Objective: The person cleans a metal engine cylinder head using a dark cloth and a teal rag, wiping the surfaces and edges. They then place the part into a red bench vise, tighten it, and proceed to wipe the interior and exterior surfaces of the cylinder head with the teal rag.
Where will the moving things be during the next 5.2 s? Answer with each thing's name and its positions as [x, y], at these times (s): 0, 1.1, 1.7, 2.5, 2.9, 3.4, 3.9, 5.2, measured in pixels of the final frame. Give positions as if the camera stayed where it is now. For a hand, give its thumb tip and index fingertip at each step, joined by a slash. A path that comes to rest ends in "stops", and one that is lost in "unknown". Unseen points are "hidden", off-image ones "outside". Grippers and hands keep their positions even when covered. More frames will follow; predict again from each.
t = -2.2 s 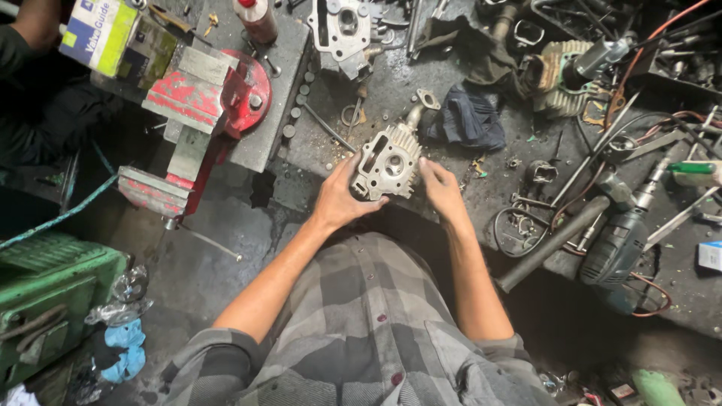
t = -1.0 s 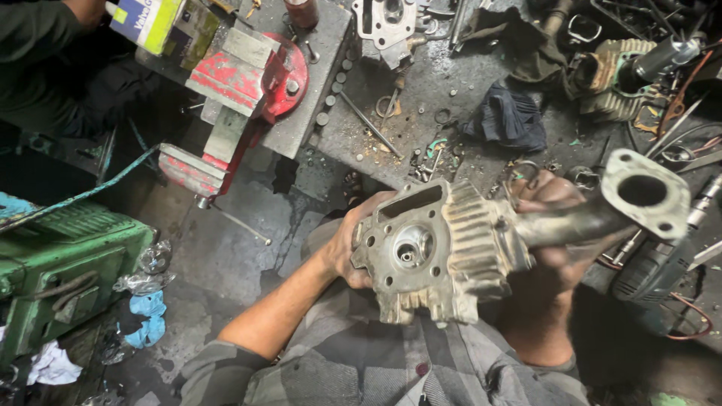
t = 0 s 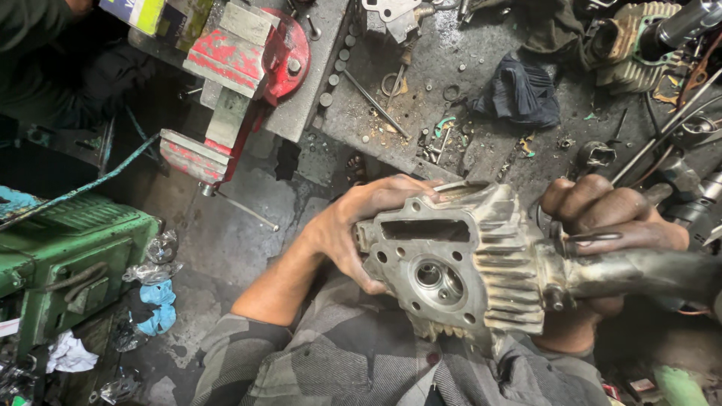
finned metal cylinder head with intake pipe: [457, 268] [447, 247] [444, 245] [439, 226] [428, 220] [424, 206] [410, 214] [276, 122]
left hand: [383, 289]/[420, 204] [396, 297]/[420, 198] [395, 293]/[418, 195] [393, 272]/[399, 179] [388, 260]/[392, 177] [385, 249]/[390, 179] [381, 260]/[382, 193] [246, 168]/[208, 134]
right hand: [593, 290]/[596, 253] [531, 248]/[513, 199] [500, 225]/[502, 185] [503, 216]/[509, 186] [516, 205]/[498, 181] [505, 198]/[491, 181] [484, 197]/[464, 163] [323, 151]/[314, 118]

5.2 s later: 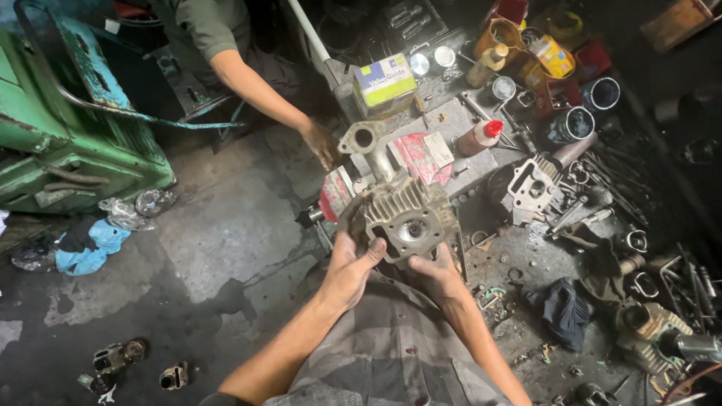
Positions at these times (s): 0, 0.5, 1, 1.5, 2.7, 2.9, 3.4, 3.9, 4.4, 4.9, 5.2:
finned metal cylinder head with intake pipe: [406, 220] [410, 197] [398, 194] [386, 180] [379, 179] [380, 180] stops
steel vise handle: [324, 237] [324, 237] [336, 254] [334, 249] [331, 251] [328, 246] [316, 225] [314, 210] [312, 213] stops
left hand: [384, 243]/[364, 197] [335, 237]/[343, 240] [354, 268]/[354, 297] [354, 258]/[356, 256] [362, 298]/[392, 293] [359, 296]/[392, 286] [349, 220]/[349, 212] [332, 191]/[329, 182] [320, 175]/[324, 168] [326, 284]/[323, 273] [337, 267]/[340, 258]
right hand: [415, 259]/[415, 228] [437, 233]/[420, 229] [419, 232]/[412, 229] [411, 221]/[405, 223] [398, 222]/[399, 222] [398, 221]/[396, 219] [402, 226]/[398, 227] [400, 229]/[401, 225] [398, 250]/[403, 228] [444, 194]/[454, 175] [403, 183]/[416, 172]

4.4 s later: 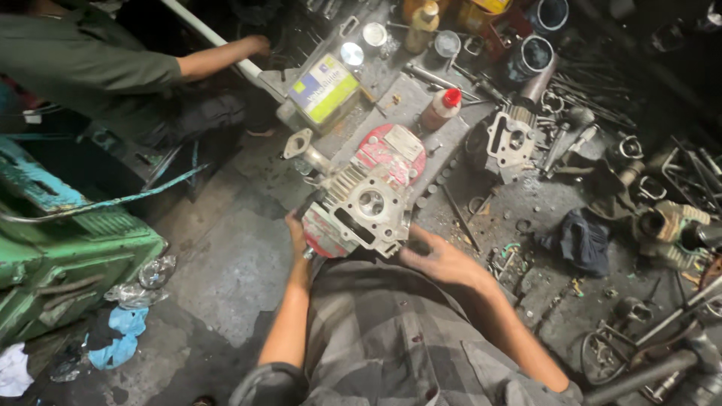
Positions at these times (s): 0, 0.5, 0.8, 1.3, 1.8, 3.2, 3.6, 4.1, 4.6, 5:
left hand: [299, 200]/[301, 190] [348, 302]/[341, 291] [353, 285]/[351, 274] [377, 272]/[377, 269] [373, 270]/[376, 266] [374, 246]/[380, 226] [373, 245]/[377, 224] [373, 241]/[376, 224] [369, 235]/[380, 221] [370, 237]/[375, 224]
right hand: [404, 252]/[401, 225] [429, 197]/[432, 175] [384, 195]/[392, 180] [380, 209]/[377, 196] [396, 219]/[366, 200] [393, 217]/[373, 202] [387, 219]/[376, 203] [403, 217]/[384, 190] [395, 219]/[372, 200] [377, 214]/[359, 200]

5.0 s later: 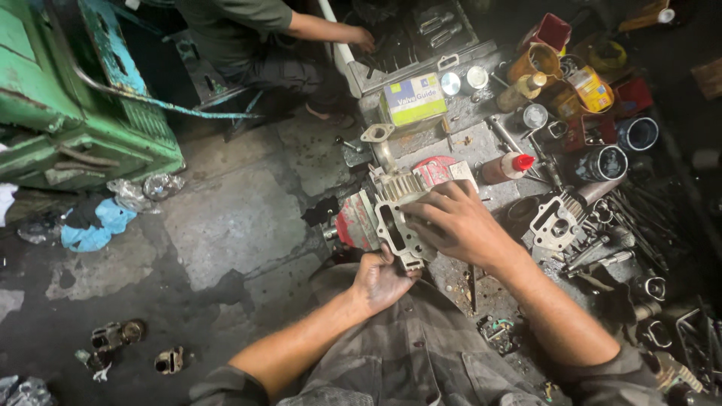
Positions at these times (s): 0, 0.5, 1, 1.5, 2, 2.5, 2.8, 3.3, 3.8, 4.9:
small steel engine valve: hidden [432, 228] [368, 271] [317, 245] [302, 251] [301, 257] [303, 239] [454, 244] hidden [504, 246]
left hand: [391, 249]/[399, 239] [375, 265]/[389, 261] [339, 285]/[349, 269] [325, 253]/[326, 240] [306, 247]/[300, 242] [299, 258]/[293, 249] [299, 244]/[296, 234] [451, 244]/[462, 244] [507, 246]/[522, 259] [509, 254]/[488, 245]
right hand: [413, 230]/[405, 210] [437, 228]/[443, 206] [410, 307]/[409, 294] [607, 193]/[630, 176] [638, 188]/[625, 171] [633, 192]/[624, 179] [639, 190]/[647, 170] [607, 251]/[556, 199] [580, 294]/[516, 227] [549, 306]/[512, 224]

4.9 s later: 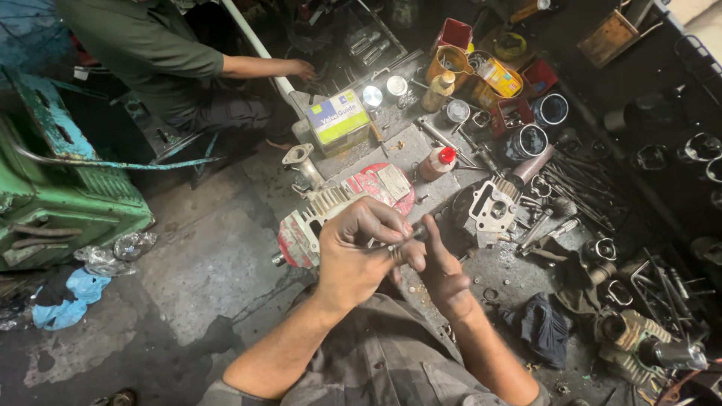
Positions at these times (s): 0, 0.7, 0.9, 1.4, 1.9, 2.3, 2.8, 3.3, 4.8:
small steel engine valve: [406, 238] [364, 254] [360, 260] [378, 267] [454, 278] [428, 287] [331, 268] [250, 253] [342, 230]
left hand: [413, 244]/[391, 240] [352, 255]/[348, 257] [348, 265]/[342, 263] [374, 273]/[366, 267] [439, 283]/[440, 287] [427, 284]/[431, 291] [326, 317]/[330, 324] [253, 249]/[241, 255] [332, 280]/[341, 232]
right hand: [470, 287]/[430, 216] [537, 174]/[545, 148] [530, 163]/[539, 145] [527, 197]/[500, 158] [504, 285]/[464, 253] [435, 297]/[435, 284] [381, 242]/[392, 216] [352, 230]/[355, 213] [411, 282]/[418, 264]

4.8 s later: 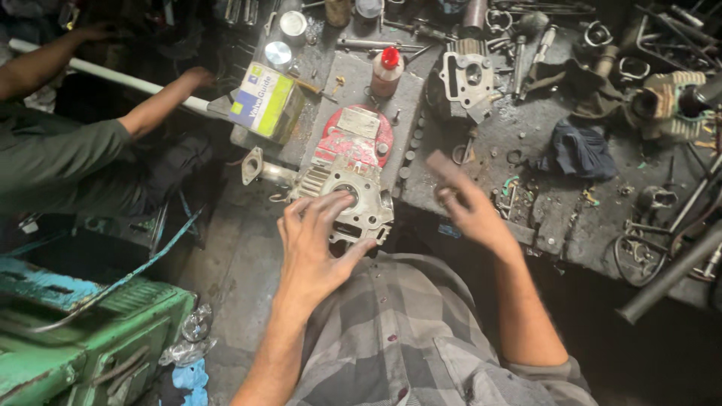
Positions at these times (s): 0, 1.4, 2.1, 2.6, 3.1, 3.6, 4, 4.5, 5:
left hand: [370, 245]/[347, 199] [362, 246]/[358, 193] [361, 247]/[337, 174] [291, 109]/[282, 91] [295, 48]/[288, 23] [298, 39]/[289, 37] [309, 68]/[325, 45] [402, 250]/[346, 186] [431, 240]/[378, 212]
right hand: [439, 193]/[434, 173] [390, 206]/[382, 200] [389, 207]/[378, 209] [395, 203]/[389, 197] [393, 203]/[389, 204] stops

